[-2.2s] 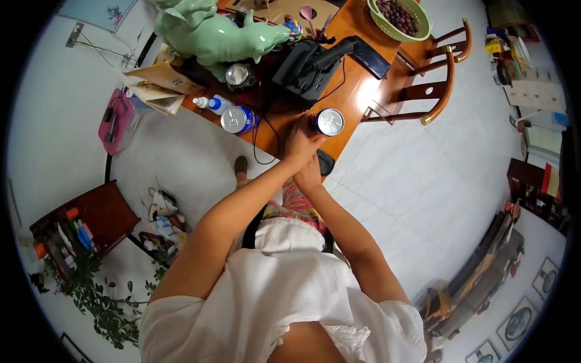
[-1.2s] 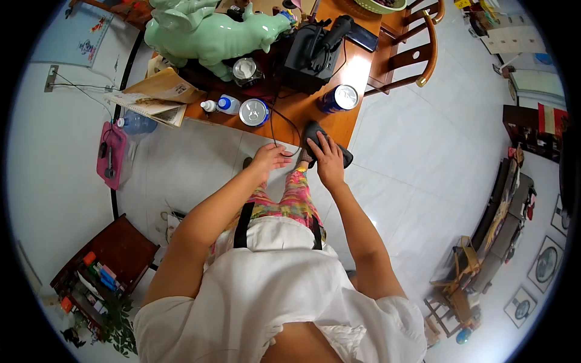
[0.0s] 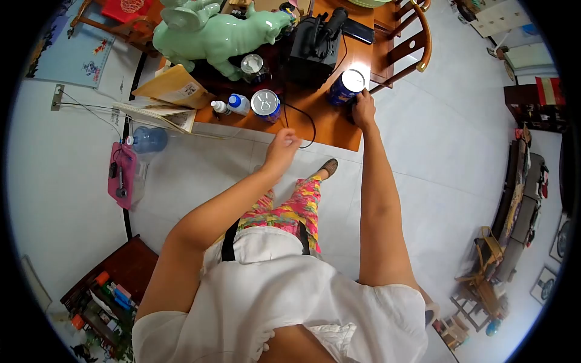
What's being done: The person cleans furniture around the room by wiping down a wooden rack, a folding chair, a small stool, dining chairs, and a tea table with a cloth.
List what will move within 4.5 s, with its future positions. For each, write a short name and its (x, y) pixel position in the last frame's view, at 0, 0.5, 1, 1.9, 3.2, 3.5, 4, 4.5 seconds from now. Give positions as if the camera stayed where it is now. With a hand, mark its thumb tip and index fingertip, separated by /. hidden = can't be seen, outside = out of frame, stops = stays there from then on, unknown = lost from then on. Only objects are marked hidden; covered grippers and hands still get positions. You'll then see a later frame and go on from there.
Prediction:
gray and pink cloth: (354, 109) (347, 116) (334, 118) (279, 139) (288, 141) (286, 141) (261, 152) (245, 153)
blue drink can: (348, 86) (324, 95) (305, 93) stops
blue drink can: (266, 105) (266, 105) (266, 105) (238, 138) (269, 107) (273, 105) stops
small white spray bottle: (220, 107) (220, 107) (220, 107) (220, 107) (220, 107) (220, 107) (220, 107) (240, 107)
white bottle with blue cap: (238, 103) (238, 103) (238, 103) (238, 103) (238, 103) (238, 103) (238, 103) (251, 102)
left hand: (299, 141)/(293, 132) (323, 116)/(306, 99) (272, 129)/(254, 120) (257, 145)/(244, 132) (277, 120)/(259, 103) (280, 116)/(262, 100) (225, 121)/(208, 107) (240, 115)/(232, 97)
right hand: (356, 104)/(354, 87) (328, 116)/(331, 98) (325, 124)/(321, 105) (285, 158)/(274, 135) (292, 157)/(284, 139) (291, 159)/(281, 140) (272, 167)/(258, 147) (255, 164)/(239, 146)

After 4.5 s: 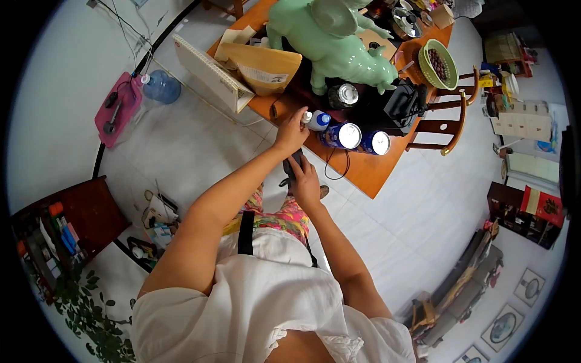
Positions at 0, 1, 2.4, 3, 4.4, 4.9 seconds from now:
gray and pink cloth: (292, 164) (280, 123) (358, 198) (175, 163) outside (270, 1)
left hand: (304, 127)/(305, 106) (268, 113)/(275, 99) (227, 180)/(228, 172) (145, 161)/(148, 155) outside (268, 6)/outside
right hand: (296, 178)/(291, 156) (279, 138)/(278, 119) (357, 202)/(362, 185) (187, 175)/(170, 150) outside outside

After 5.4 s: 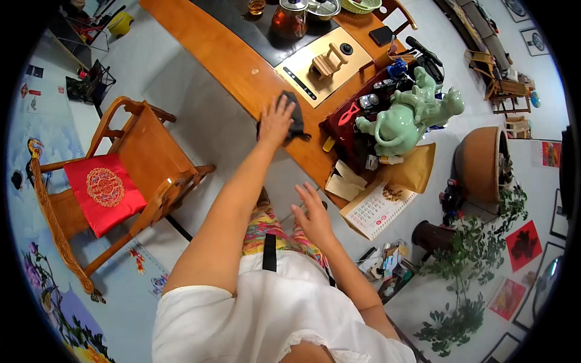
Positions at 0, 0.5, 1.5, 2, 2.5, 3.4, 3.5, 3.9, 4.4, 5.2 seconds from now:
gray and pink cloth: (286, 118) (294, 126) (265, 57) (246, 62) (189, 37) (217, 30) (211, 13) (206, 5) outside outside
left hand: (291, 120)/(292, 103) (292, 136)/(295, 119) (223, 72)/(216, 49) (223, 69)/(215, 48) (185, 40)/(181, 31) (179, 39)/(177, 25) (178, 40)/(177, 25) (178, 40)/(178, 25) (179, 38)/(178, 24) (172, 10)/(158, 15)
right hand: (293, 208)/(298, 188) (286, 153)/(293, 136) (265, 65)/(262, 53) (252, 73)/(247, 64) (189, 52)/(188, 51) (211, 39)/(216, 28) (205, 23)/(209, 13) (201, 14)/(205, 4) outside outside

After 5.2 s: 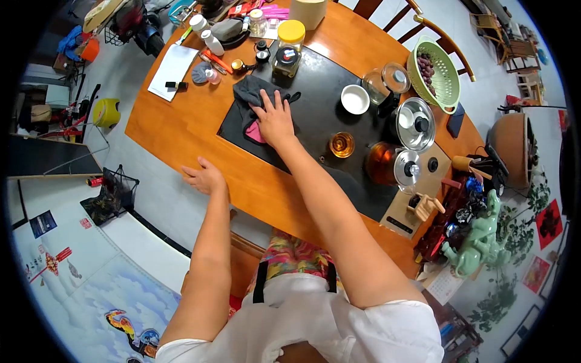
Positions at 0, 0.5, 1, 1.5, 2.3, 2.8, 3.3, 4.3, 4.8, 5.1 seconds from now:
gray and pink cloth: (258, 105) (306, 97) (310, 69) (301, 92) (287, 115) (291, 109) (310, 73) (287, 74) (282, 112) (272, 98)
glass jar with black lid: (286, 61) (286, 61) (286, 61) (286, 61) (286, 61) (286, 61) (278, 63) (243, 106) (240, 100) (258, 108)
left hand: (199, 158)/(181, 168) (199, 157)/(180, 167) (199, 157)/(181, 168) (199, 158)/(181, 169) (200, 157)/(181, 168) (199, 147)/(178, 134) (275, 71)/(290, 44) (237, 115)/(253, 81) (242, 110)/(231, 68) (256, 118)/(252, 72)
right hand: (260, 117)/(253, 106) (298, 110)/(303, 101) (301, 82)/(300, 73) (295, 106)/(295, 97) (289, 131)/(287, 125) (298, 130)/(310, 107) (300, 91)/(306, 78) (276, 74)/(277, 67) (283, 117)/(280, 107) (280, 103)/(268, 98)

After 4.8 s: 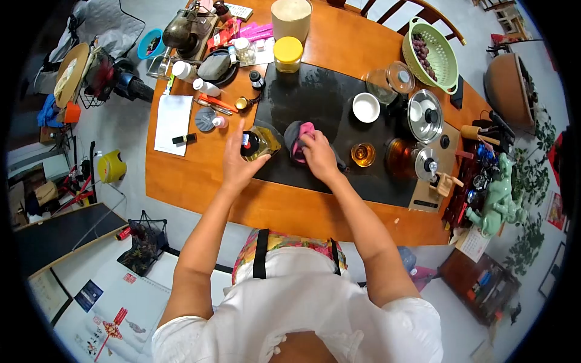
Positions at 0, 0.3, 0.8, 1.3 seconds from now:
gray and pink cloth: (302, 142) (291, 135) (291, 124) (293, 105)
glass jar with black lid: (259, 142) (282, 151) (263, 149) (262, 157)
left hand: (267, 156)/(243, 120) (286, 165)/(271, 127) (269, 162)/(257, 129) (266, 169)/(263, 140)
right hand: (305, 146)/(298, 137) (300, 139)/(287, 135) (301, 119)/(295, 120) (275, 121)/(272, 103)

